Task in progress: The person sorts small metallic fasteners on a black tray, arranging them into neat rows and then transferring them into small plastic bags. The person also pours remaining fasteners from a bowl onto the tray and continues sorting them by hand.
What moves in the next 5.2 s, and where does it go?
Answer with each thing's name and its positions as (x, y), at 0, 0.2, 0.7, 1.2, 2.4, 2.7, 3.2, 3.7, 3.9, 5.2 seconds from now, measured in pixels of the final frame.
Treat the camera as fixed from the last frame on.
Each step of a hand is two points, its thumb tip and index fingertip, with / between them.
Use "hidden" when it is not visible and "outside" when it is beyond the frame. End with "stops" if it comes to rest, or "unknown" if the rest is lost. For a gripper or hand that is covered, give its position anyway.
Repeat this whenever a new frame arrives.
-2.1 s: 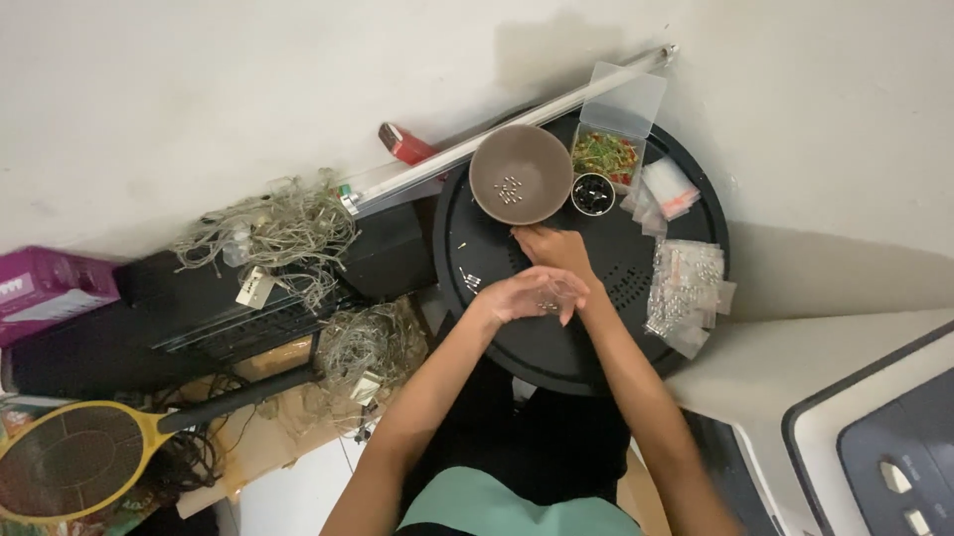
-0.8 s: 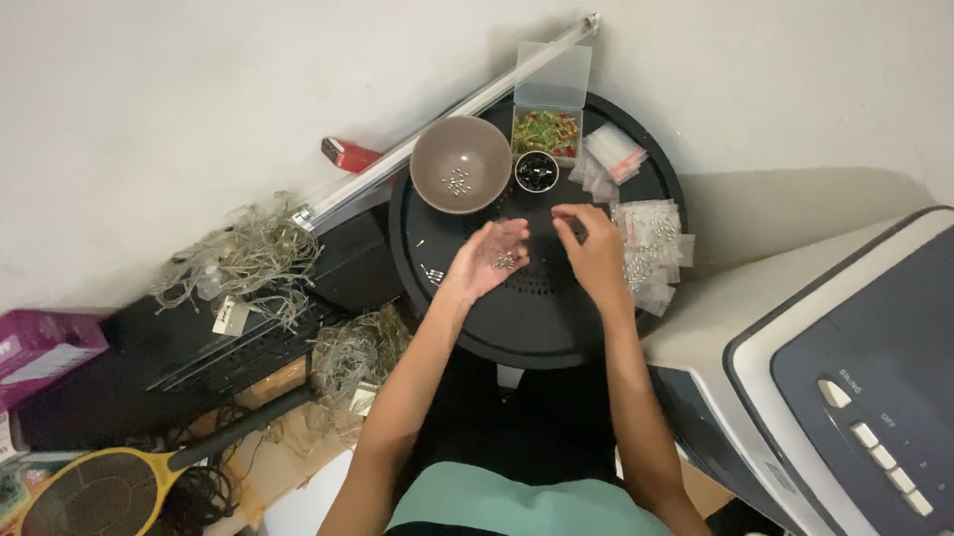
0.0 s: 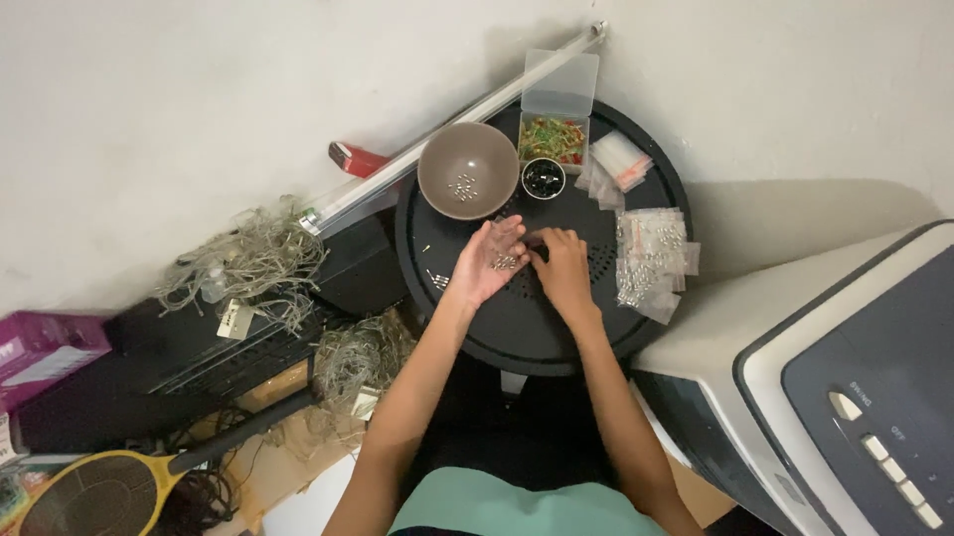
small plastic bag of fasteners: (504, 258) (506, 261) (512, 267) (516, 263) (551, 231) (567, 228) (557, 231) (555, 228) (555, 228) (558, 218)
left hand: (488, 221)/(519, 219) (495, 226)/(524, 224) (514, 236)/(532, 241) (510, 230)/(530, 248) (548, 234)/(549, 241) (571, 221)/(569, 219) (560, 212)/(554, 205) (551, 209)/(551, 210) (553, 210)/(551, 210) (543, 198)/(549, 204)
right hand: (528, 254)/(530, 242) (542, 235)/(541, 230) (530, 234)/(532, 228) (524, 256)/(527, 248) (558, 230)/(552, 229) (582, 217)/(575, 218) (573, 213)/(564, 211) (578, 210)/(569, 212) (577, 209)/(570, 210) (571, 204)/(572, 200)

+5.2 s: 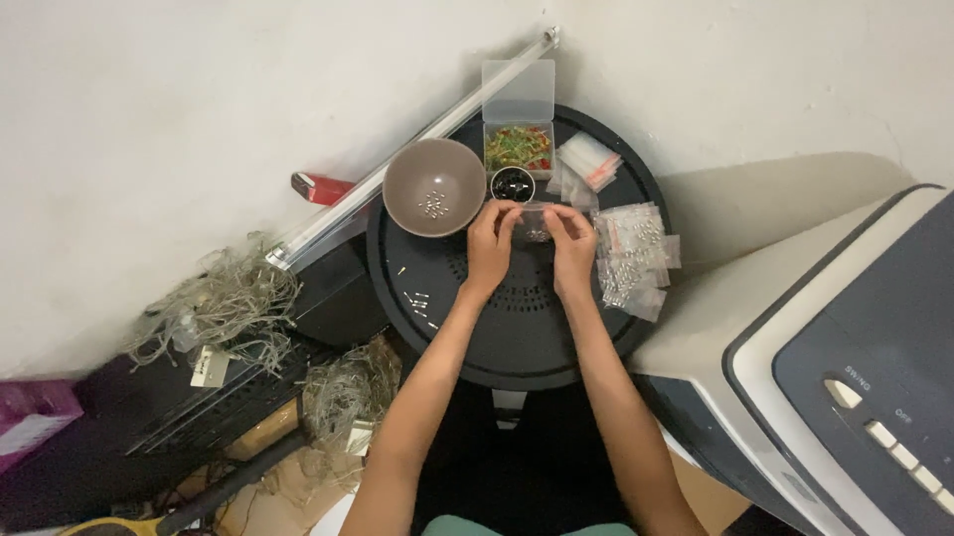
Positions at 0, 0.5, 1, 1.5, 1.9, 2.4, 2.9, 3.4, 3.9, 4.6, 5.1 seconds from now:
small plastic bag of fasteners: (532, 225) (538, 227) (536, 227) (536, 230) (534, 231) (534, 228) (537, 225) (560, 220) (639, 231) (630, 225) (625, 222)
left hand: (515, 206)/(522, 212) (531, 210)/(533, 215) (528, 210)/(534, 215) (533, 215)/(534, 215) (531, 215)/(532, 216) (527, 210)/(531, 215) (532, 214)/(535, 212) (543, 227)/(544, 223) (614, 234)/(620, 229) (627, 224)/(624, 217) (621, 205)/(616, 176)
right hand: (544, 209)/(545, 205) (545, 210)/(547, 208) (540, 211)/(540, 211) (539, 213)/(540, 214) (532, 213)/(534, 214) (538, 210)/(538, 214) (542, 209)/(538, 205) (564, 216)/(584, 206) (633, 225)/(664, 217) (637, 232)/(662, 215) (641, 218)/(634, 219)

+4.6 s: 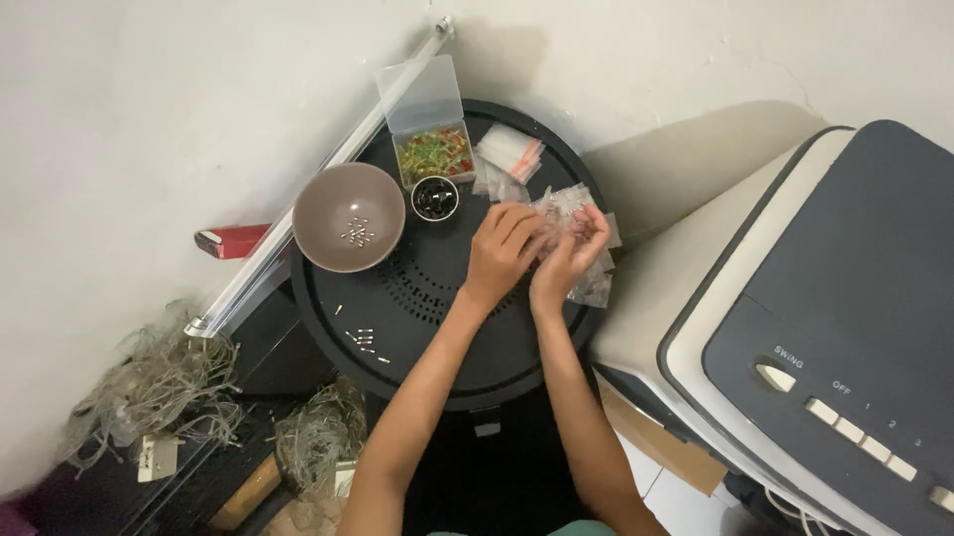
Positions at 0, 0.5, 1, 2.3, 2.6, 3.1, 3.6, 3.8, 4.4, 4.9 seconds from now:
brown bowl: (349, 217) (349, 217) (349, 217) (349, 217) (349, 217) (349, 217) (349, 217) (349, 217) (350, 214) (365, 230)
left hand: (551, 228)/(546, 223) (541, 210)/(530, 179) (544, 220)/(532, 209) (550, 240)/(545, 210) (547, 238)/(542, 217) (548, 237)/(544, 216) (521, 241)/(520, 228) (455, 264)/(459, 254) (303, 264)/(276, 255) (299, 278)/(283, 252)
right hand: (567, 230)/(588, 208) (567, 217)/(560, 218) (587, 221)/(586, 225) (606, 240)/(605, 232) (603, 237)/(600, 226) (600, 230)/(595, 221) (553, 231)/(545, 221) (508, 236)/(503, 229) (402, 265)/(403, 260) (384, 274)/(391, 233)

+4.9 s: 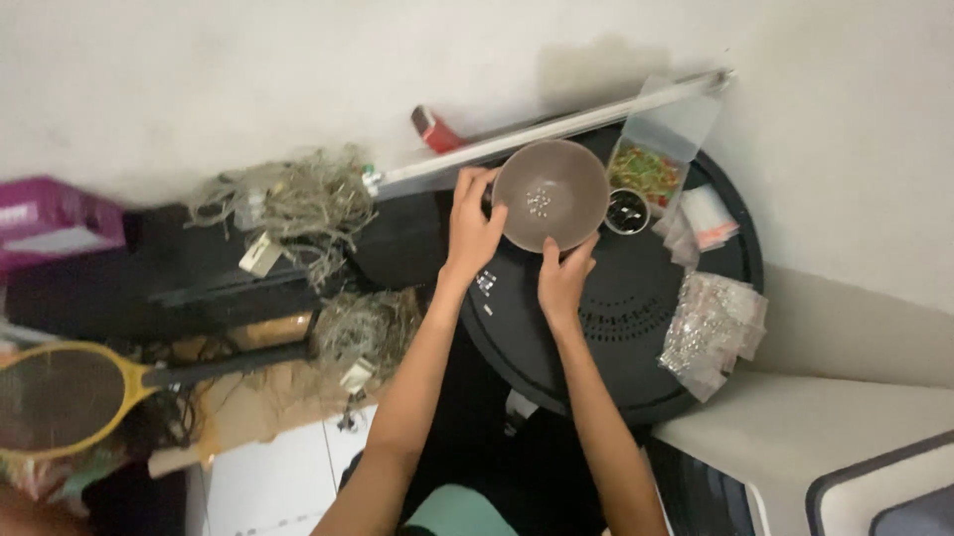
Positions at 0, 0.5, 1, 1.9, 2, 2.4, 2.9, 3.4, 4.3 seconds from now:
brown bowl: (550, 195) (541, 209) (539, 211) (563, 193) (563, 192) (562, 185) (563, 178) stops
batch of small metal fasteners: (537, 201) (529, 215) (505, 242) (490, 269) stops
left hand: (499, 200)/(504, 171) (492, 185)/(500, 174) (492, 183)/(497, 170) (518, 188)/(520, 160) (522, 192)/(521, 158) (523, 194)/(514, 155) (505, 187)/(508, 159) (487, 217)/(484, 213) (559, 261)/(552, 262)
right hand: (554, 244)/(584, 215) (537, 247)/(587, 216) (532, 243)/(586, 220) (567, 231)/(598, 212) (571, 229)/(597, 212) (575, 223)/(596, 210) (593, 225)/(596, 208) (542, 279)/(567, 291) (602, 270)/(602, 278)

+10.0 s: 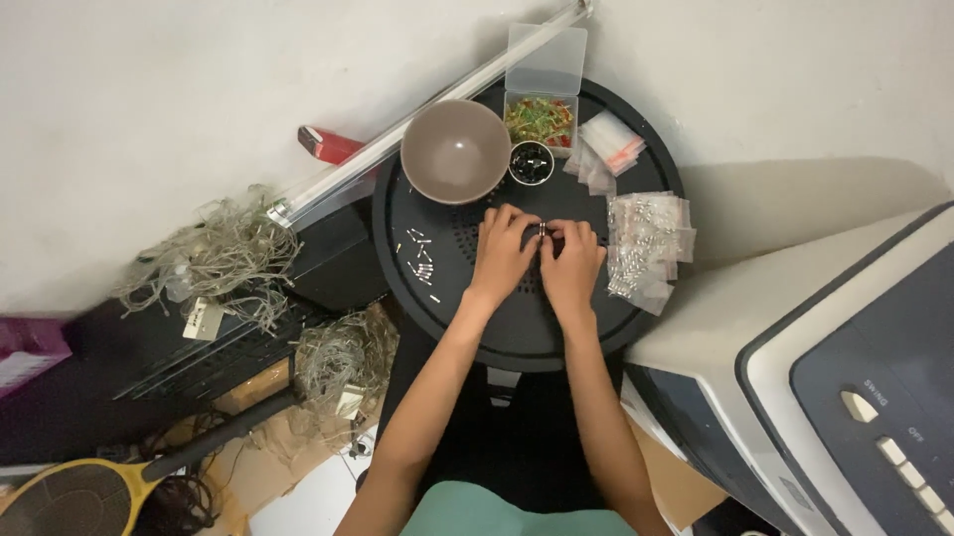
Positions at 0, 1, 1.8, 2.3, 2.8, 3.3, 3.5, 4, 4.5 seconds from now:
small metal fastener: hidden hidden hidden (419, 220) (496, 224) (531, 226) (537, 227) stops
small metal fastener: hidden hidden (419, 241) (428, 233) (515, 217) (551, 225) stops
left hand: (535, 238)/(535, 226) (415, 225)/(416, 226) (407, 230)/(407, 228) (414, 225)/(413, 227) (493, 230)/(493, 229) (529, 226)/(527, 226) (535, 234)/(531, 230) stops
right hand: (548, 240)/(549, 231) (487, 246)/(480, 250) (426, 243)/(425, 240) (435, 238)/(434, 237) (521, 223)/(521, 221) (555, 235)/(560, 234) stops

